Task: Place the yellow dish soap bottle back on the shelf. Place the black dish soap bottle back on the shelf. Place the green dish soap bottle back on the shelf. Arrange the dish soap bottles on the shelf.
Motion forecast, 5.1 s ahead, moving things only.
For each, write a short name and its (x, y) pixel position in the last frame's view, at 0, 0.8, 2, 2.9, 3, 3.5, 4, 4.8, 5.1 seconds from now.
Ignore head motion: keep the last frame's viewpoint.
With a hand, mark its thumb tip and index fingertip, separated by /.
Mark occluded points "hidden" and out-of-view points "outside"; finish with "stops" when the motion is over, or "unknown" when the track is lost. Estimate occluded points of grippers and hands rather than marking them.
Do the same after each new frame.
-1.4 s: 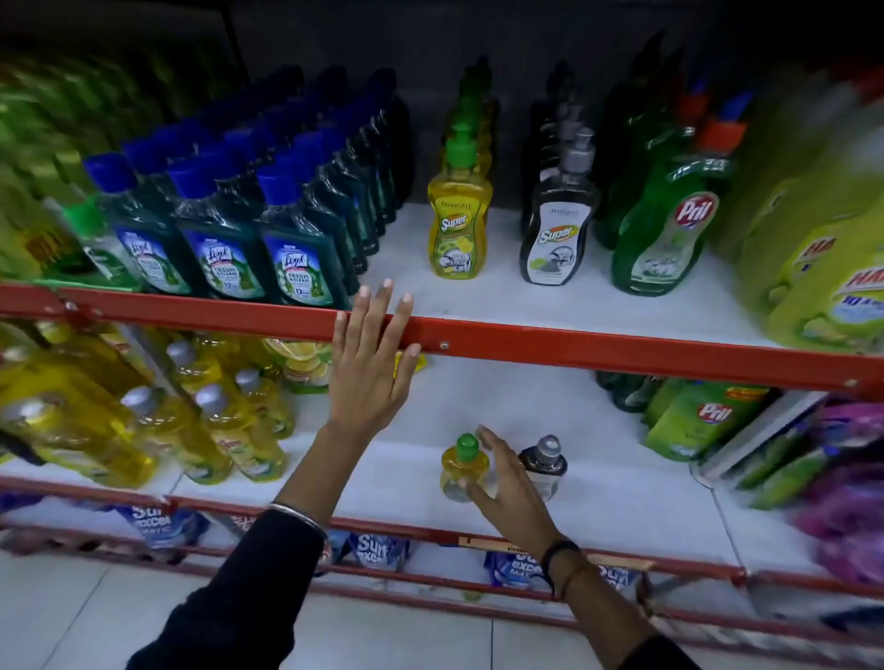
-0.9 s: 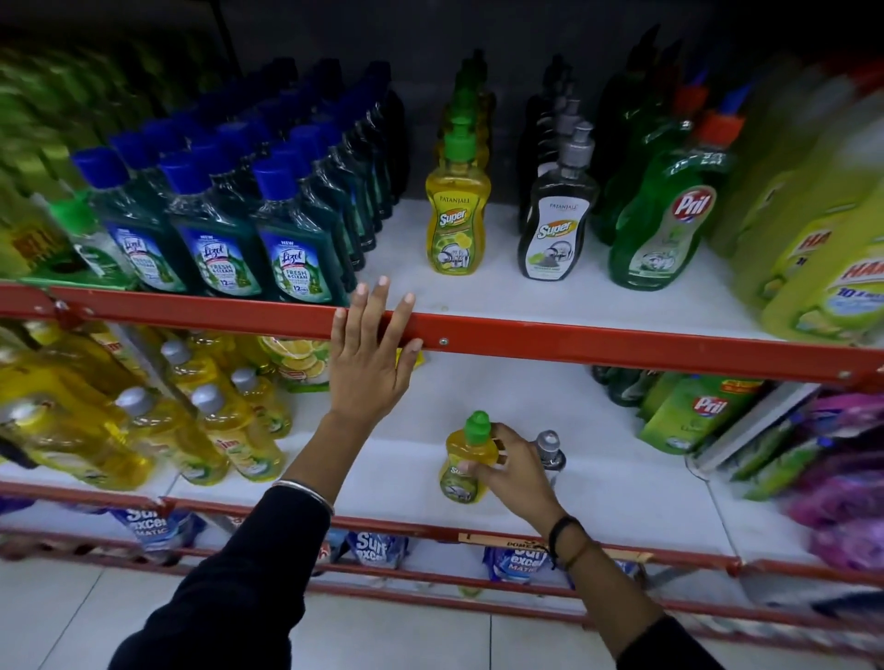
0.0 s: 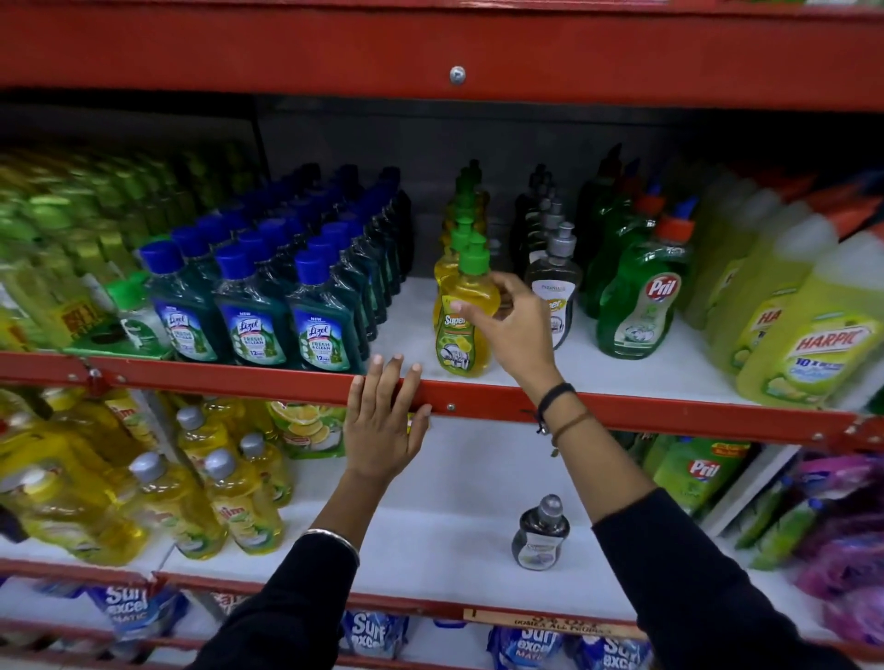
black dish soap bottle with grey cap: (540, 535) (540, 535) (594, 320) (567, 323) stops
green Pril dish soap bottle: hidden hidden hidden outside outside outside outside (675, 315) (672, 316)
left hand: (422, 395)/(409, 356) (423, 396)/(409, 358) (422, 393)/(405, 356) (518, 366)/(507, 322) (518, 368)/(510, 323) (519, 367)/(517, 323) (519, 368)/(515, 321) (522, 369)/(517, 324) (592, 381)/(585, 341)
right hand: (452, 300)/(475, 280) (529, 507)/(552, 470) (582, 318)/(612, 285) (826, 346)/(848, 335) outside outside outside (625, 308)/(724, 290) (677, 297)/(716, 301)

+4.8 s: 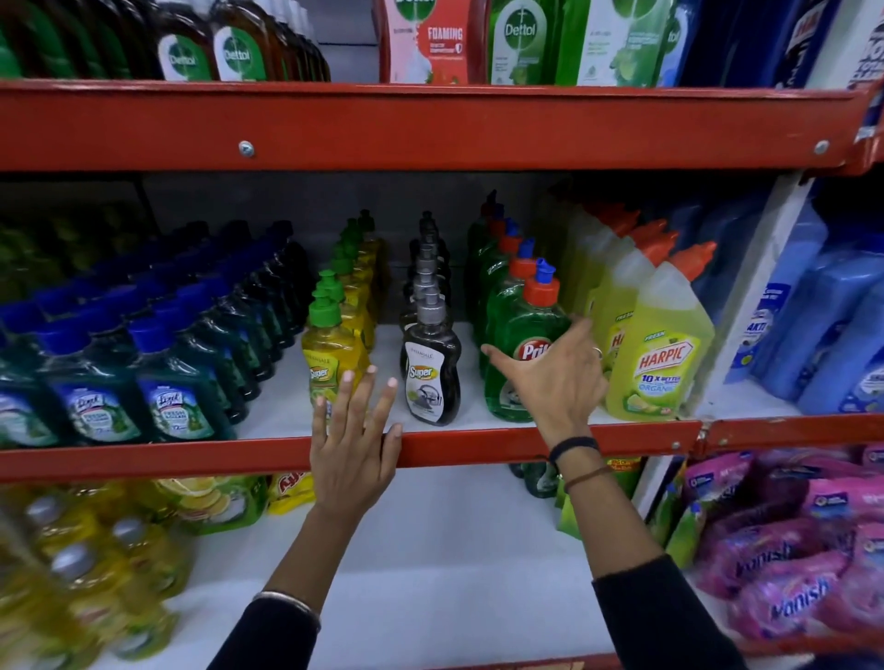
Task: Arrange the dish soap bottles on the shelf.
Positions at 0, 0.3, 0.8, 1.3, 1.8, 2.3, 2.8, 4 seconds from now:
left hand: (394, 415)/(385, 370) (451, 421)/(445, 382) (497, 351)/(495, 322) (484, 359)/(504, 325) (395, 340)/(396, 316) (359, 362)/(405, 327) (360, 369)/(402, 329) (199, 371)/(279, 332)
right hand: (483, 345)/(570, 320) (515, 332)/(566, 330) (620, 359)/(560, 338) (624, 357)/(557, 337) (478, 399)/(467, 356) (497, 362)/(456, 343) (489, 362)/(452, 344) (380, 350)/(354, 353)

